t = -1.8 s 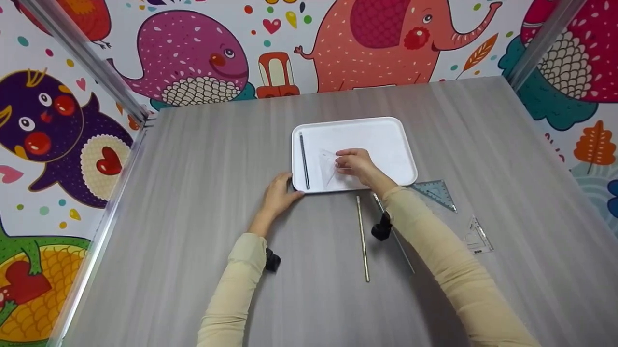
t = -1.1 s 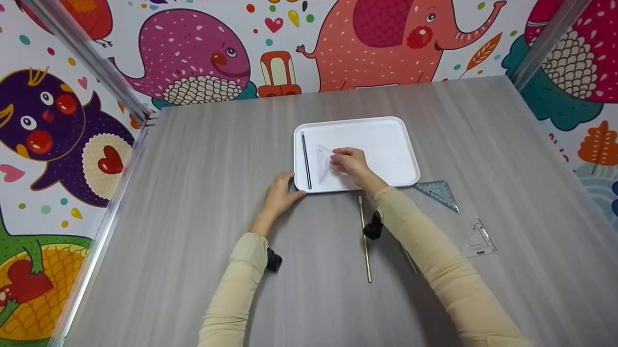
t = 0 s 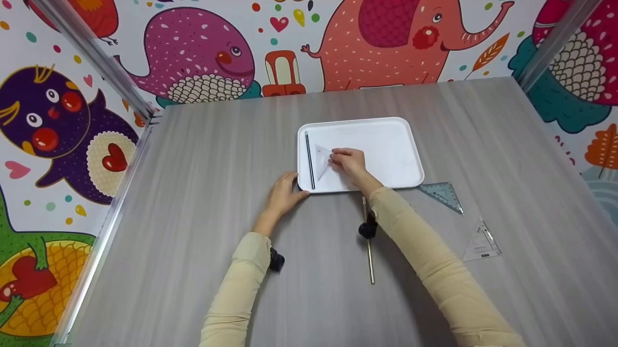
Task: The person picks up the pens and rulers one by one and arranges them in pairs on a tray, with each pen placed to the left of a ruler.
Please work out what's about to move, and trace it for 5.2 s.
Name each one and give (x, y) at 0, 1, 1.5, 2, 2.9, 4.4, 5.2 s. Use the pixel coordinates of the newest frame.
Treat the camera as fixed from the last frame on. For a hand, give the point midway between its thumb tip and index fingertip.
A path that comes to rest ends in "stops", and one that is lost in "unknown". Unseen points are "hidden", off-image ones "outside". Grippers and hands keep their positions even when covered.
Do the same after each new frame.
right hand: (331, 158) (334, 161) (337, 157) (331, 173) (355, 214) (365, 252) (366, 253)

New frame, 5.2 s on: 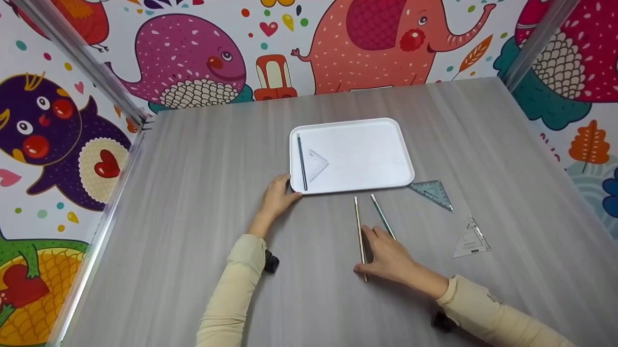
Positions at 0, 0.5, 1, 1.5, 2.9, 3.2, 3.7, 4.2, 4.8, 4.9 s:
yellow pencil: (360, 239) (364, 241) (366, 242) (363, 247) (356, 240) (355, 240) (347, 235) (340, 215) (333, 196) (334, 194)
right hand: (359, 252) (366, 255) (374, 255) (369, 263) (361, 264) (359, 264) (351, 258) (342, 237) (333, 218) (333, 215)

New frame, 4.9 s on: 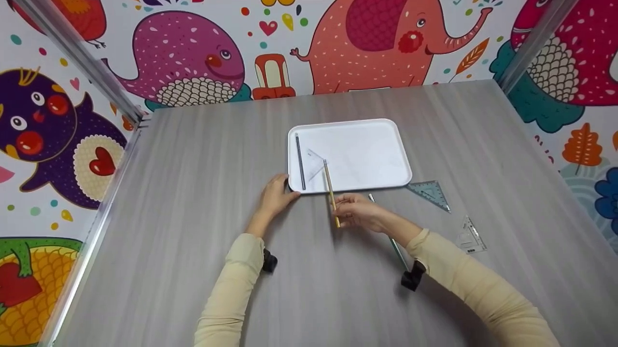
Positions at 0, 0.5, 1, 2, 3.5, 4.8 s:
yellow pencil: (332, 194) (332, 189) (335, 181) (334, 170) (337, 153) (338, 148)
right hand: (332, 215) (333, 208) (334, 201) (333, 190) (335, 172) (338, 166)

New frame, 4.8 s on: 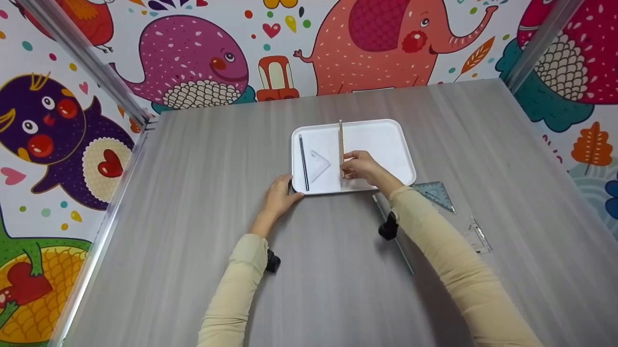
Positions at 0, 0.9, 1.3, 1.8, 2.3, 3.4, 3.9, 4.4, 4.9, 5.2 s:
yellow pencil: (342, 149) (338, 154) (337, 156) (338, 158) (337, 160) stops
right hand: (341, 167) (339, 170) (339, 170) (340, 174) (339, 175) (343, 172) (351, 169) (356, 180) (355, 188) (358, 196)

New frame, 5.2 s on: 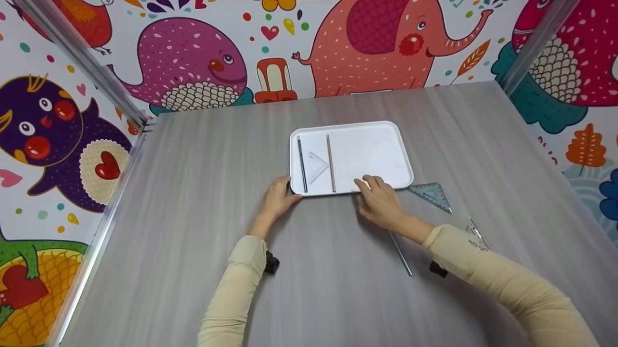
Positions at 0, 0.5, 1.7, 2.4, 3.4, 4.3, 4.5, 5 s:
blue triangle ruler: (434, 194) (434, 194) (434, 194) (434, 194) (430, 191) (433, 205) (433, 208) (428, 209)
right hand: (357, 197) (362, 209) (393, 226) (412, 205) (434, 192) (433, 204) (432, 205) (426, 204)

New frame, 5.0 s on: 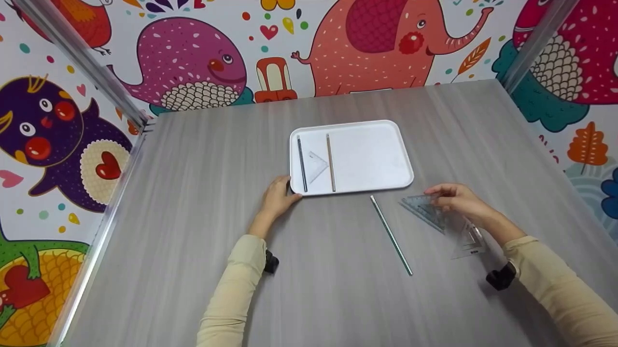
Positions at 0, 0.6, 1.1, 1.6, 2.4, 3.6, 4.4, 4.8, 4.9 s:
blue triangle ruler: (428, 208) (416, 207) (405, 202) (392, 198) (368, 196) (353, 182) (353, 171) (349, 166) (348, 165)
right hand: (426, 203) (418, 200) (408, 196) (395, 192) (374, 188) (360, 177) (361, 166) (358, 162) (356, 161)

